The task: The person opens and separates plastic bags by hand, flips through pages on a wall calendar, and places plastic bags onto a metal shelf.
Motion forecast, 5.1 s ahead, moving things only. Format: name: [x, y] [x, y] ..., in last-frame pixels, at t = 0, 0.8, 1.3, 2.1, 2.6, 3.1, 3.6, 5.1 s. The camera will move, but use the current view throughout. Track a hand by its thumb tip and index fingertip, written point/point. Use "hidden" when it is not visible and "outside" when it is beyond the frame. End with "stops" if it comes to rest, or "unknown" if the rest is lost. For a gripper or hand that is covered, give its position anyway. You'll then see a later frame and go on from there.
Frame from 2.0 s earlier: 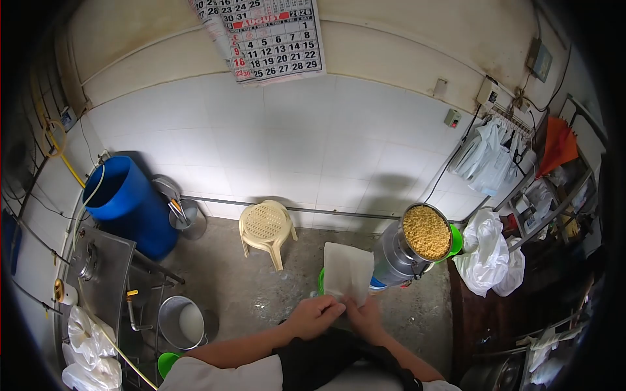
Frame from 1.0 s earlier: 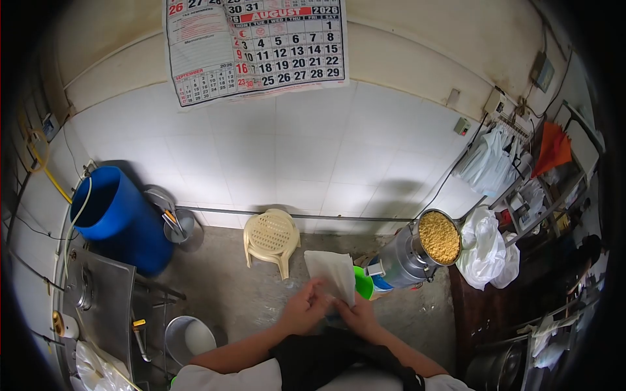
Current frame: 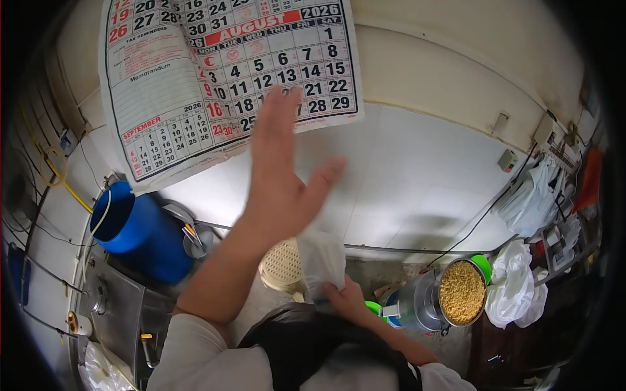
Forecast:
stack of white plastic bags with blue stripe: [323, 266] [337, 235] [335, 237] [332, 244] [333, 242] [332, 238] [327, 235] [324, 236]
paper wall calendar: [233, 64] [245, 57] stops
left hand: [335, 158]/[297, 94] [253, 91]/[225, 77] [261, 88]/[225, 79] [258, 97]/[237, 80] [263, 90]/[235, 75] [269, 93]/[243, 73] [268, 101]/[249, 77] [284, 86]/[247, 74]
right hand: [326, 283]/[328, 272] [331, 249]/[335, 247] [329, 251]/[334, 248] [326, 259]/[331, 254] [326, 257]/[331, 252] [326, 252]/[331, 249] [322, 250]/[326, 247] [321, 249]/[325, 245]

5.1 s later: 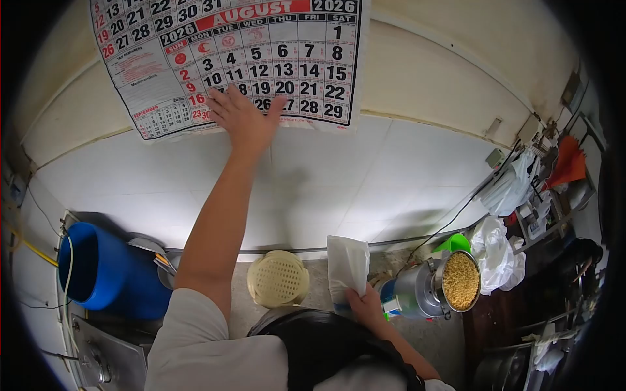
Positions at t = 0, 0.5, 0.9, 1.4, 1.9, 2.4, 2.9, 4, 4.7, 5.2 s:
stack of white plastic bags with blue stripe: [347, 272] [355, 270] [351, 268] [355, 268] [357, 270] [355, 268] [345, 264] [350, 265] [355, 266] [362, 271]
paper wall calendar: [231, 55] [234, 53] [221, 53] [242, 53] [266, 49] [280, 46] [263, 53] [297, 52] [326, 42] [315, 23]
left hand: [285, 97]/[228, 80] [293, 100]/[232, 79] [324, 117]/[327, 87] [324, 120]/[322, 91] [321, 117]/[321, 93] [318, 115]/[320, 95] [318, 116]/[320, 96] [322, 115]/[318, 90] [322, 116]/[317, 90] [204, 81]/[243, 73]
right hand: [348, 288]/[349, 280] [354, 287]/[356, 278] [349, 285]/[352, 276] [353, 284]/[355, 279] [356, 286]/[358, 278] [355, 284]/[356, 274] [347, 279]/[348, 270] [352, 281]/[353, 271] [356, 284]/[358, 274] [362, 288]/[365, 277]

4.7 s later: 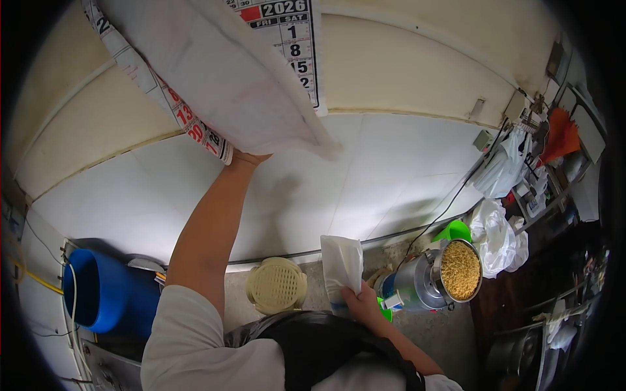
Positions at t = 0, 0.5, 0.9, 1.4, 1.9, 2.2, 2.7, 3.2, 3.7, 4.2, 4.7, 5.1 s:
stack of white plastic bags with blue stripe: [341, 269] [349, 273] [341, 272] [330, 275] [327, 286] [334, 293] [374, 331] outside outside hidden hidden hidden
paper wall calendar: [215, 64] [219, 41] [195, 55] [177, 72] [217, 81] [259, 82] [354, 74] [502, 237] hidden hidden hidden hidden
left hand: [287, 122]/[279, 96] [164, 107]/[204, 91] [154, 114]/[207, 93] [160, 111]/[207, 94] [277, 117]/[276, 90] [282, 120]/[279, 92] [295, 128]/[282, 97] outside/[408, 388] outside outside unknown
right hand: [344, 287]/[345, 276] [350, 291]/[353, 279] [344, 289]/[345, 278] [332, 291]/[335, 280] [329, 303]/[334, 295] [335, 313]/[339, 306] [371, 350]/[376, 341] outside outside unknown

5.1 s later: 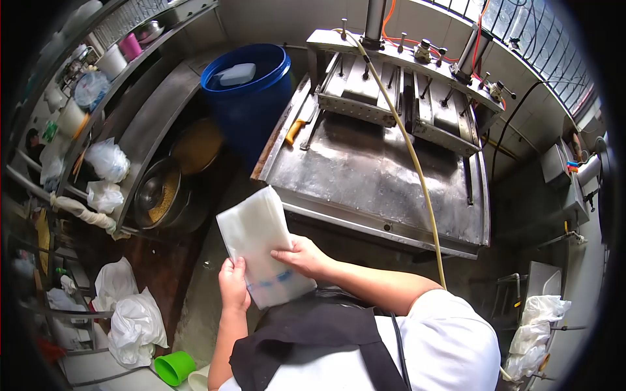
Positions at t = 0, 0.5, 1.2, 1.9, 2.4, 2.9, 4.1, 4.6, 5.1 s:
stack of white plastic bags with blue stripe: [262, 246] [290, 193] [311, 188] [293, 178] [305, 192] [328, 163] [318, 170] stops
single clear plastic bag: hidden hidden [249, 180] [249, 187] [238, 190] [196, 212] [264, 187] [263, 207] [253, 215]
left hand: [242, 255]/[245, 250] [276, 205]/[276, 204] [222, 164]/[226, 168] [236, 201]/[237, 203] [202, 186]/[206, 192] [175, 205]/[177, 210] [266, 233]/[269, 234] [230, 194]/[254, 197] [210, 195]/[218, 203]
right hand: [272, 251]/[267, 246] [277, 198]/[276, 194] [322, 188]/[324, 181] [307, 186]/[302, 180] [321, 189]/[318, 181] [334, 158]/[334, 152] [270, 174]/[267, 159] [264, 190]/[254, 170] [278, 215]/[277, 220]

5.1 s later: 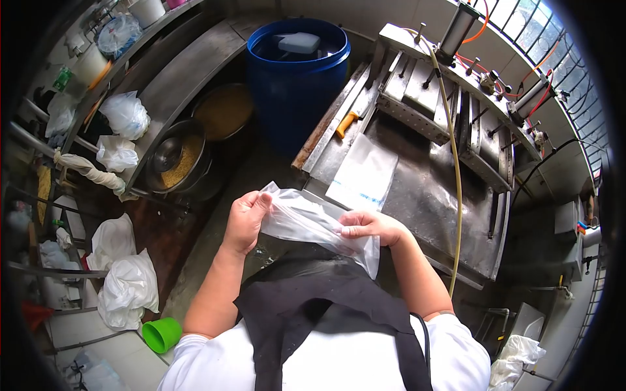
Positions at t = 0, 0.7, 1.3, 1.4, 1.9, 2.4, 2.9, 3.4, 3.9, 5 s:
single clear plastic bag: [313, 225] [314, 238] [305, 217] [312, 214] [306, 219] [323, 210] [307, 202] [361, 232] [409, 244] [323, 255]
left hand: [266, 193]/[273, 204] [319, 230]/[303, 239] [289, 203]/[287, 213] [302, 207]/[304, 210] [263, 198]/[268, 208] [317, 235]/[313, 235] [286, 185]/[288, 185] [355, 210]/[359, 208] [393, 214]/[389, 215] [294, 263]/[296, 264]
right hand: [342, 231]/[336, 233] [315, 237]/[320, 228] [338, 218]/[341, 199] [335, 222]/[334, 214] [344, 197]/[344, 206] [327, 194]/[332, 197] [323, 233]/[328, 228] [377, 237]/[382, 223] [451, 253]/[453, 233] [326, 206]/[319, 217]

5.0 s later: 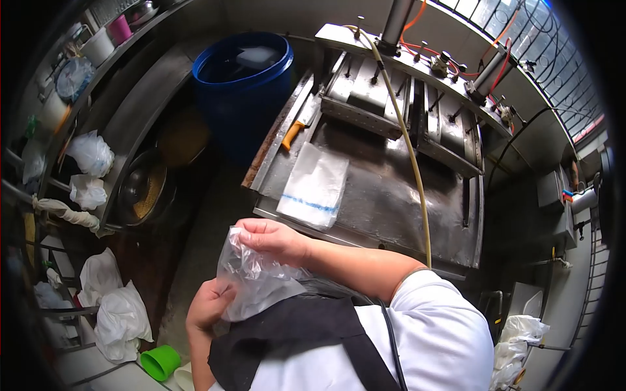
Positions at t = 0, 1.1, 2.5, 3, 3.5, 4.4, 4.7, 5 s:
single clear plastic bag: [254, 277] [127, 265] [128, 160] [130, 176] [164, 197] [319, 273] [384, 251] [391, 217]
filled white plastic bag: [90, 153] [90, 153] [94, 151] [96, 152] [130, 136] [392, 192] stops
left hand: [233, 286]/[239, 286] [101, 262]/[105, 266] [80, 138]/[79, 138] [81, 142]/[82, 147] [112, 121]/[114, 119] [409, 166]/[404, 152] [414, 185]/[419, 150] [375, 194]/[398, 153]
right hand: [241, 231]/[237, 242] [135, 237]/[139, 246] [133, 149]/[135, 154] [134, 170]/[137, 175] [171, 197]/[173, 202] [330, 285]/[325, 286] [399, 261]/[402, 260] [402, 217]/[432, 199]

